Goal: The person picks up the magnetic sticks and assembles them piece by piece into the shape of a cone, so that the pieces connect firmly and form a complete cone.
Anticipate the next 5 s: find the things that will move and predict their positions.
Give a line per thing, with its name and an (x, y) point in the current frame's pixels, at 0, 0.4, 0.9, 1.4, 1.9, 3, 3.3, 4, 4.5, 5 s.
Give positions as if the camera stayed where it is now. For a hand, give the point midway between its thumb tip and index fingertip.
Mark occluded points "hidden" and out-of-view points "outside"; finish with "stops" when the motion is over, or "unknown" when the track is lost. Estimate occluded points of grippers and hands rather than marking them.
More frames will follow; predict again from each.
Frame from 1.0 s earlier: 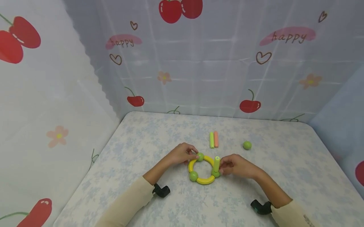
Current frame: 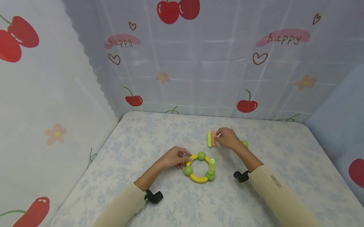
pink magnetic stick: (214, 139) (213, 139) (214, 138) (216, 139) (212, 143) (203, 146) (203, 147) (205, 148) (211, 154) (217, 165)
right hand: (216, 138) (217, 141) (219, 143) (218, 143) (213, 145) (204, 149) (206, 153) (208, 155) (213, 161) (218, 171)

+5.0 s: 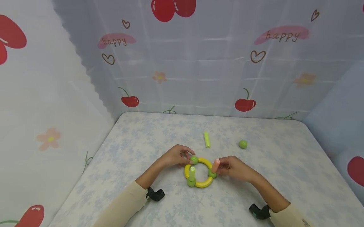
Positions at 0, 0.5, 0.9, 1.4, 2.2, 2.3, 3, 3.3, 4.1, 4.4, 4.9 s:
lime green magnetic stick: (206, 140) (206, 140) (206, 140) (206, 139) (205, 138) (206, 137) (204, 146) stops
green magnetic ball: (243, 144) (243, 144) (243, 144) (243, 144) (243, 144) (243, 144) (243, 144) (243, 144) (243, 144) (243, 144) (236, 142)
right hand: (217, 171) (219, 176) (216, 149) (208, 140) (208, 143) (209, 142) (206, 152) (206, 153) (239, 138) (243, 144) (237, 142)

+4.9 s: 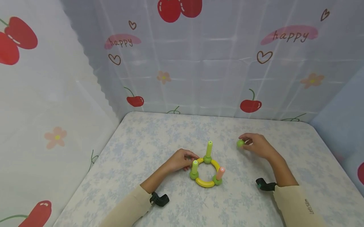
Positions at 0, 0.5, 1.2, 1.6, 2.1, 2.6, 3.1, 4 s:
lime green magnetic stick: (209, 149) (209, 149) (209, 149) (209, 149) (209, 150) (208, 153) (207, 158) hidden
green magnetic ball: (241, 144) (236, 140) (222, 139) (214, 138) (212, 139) (210, 143) (206, 151) (203, 153)
left hand: (199, 160) (198, 160) (198, 159) (199, 160) (194, 159) (198, 168) (201, 166) (200, 165)
right hand: (242, 144) (237, 141) (224, 139) (216, 139) (214, 140) (212, 143) (208, 152) (218, 169)

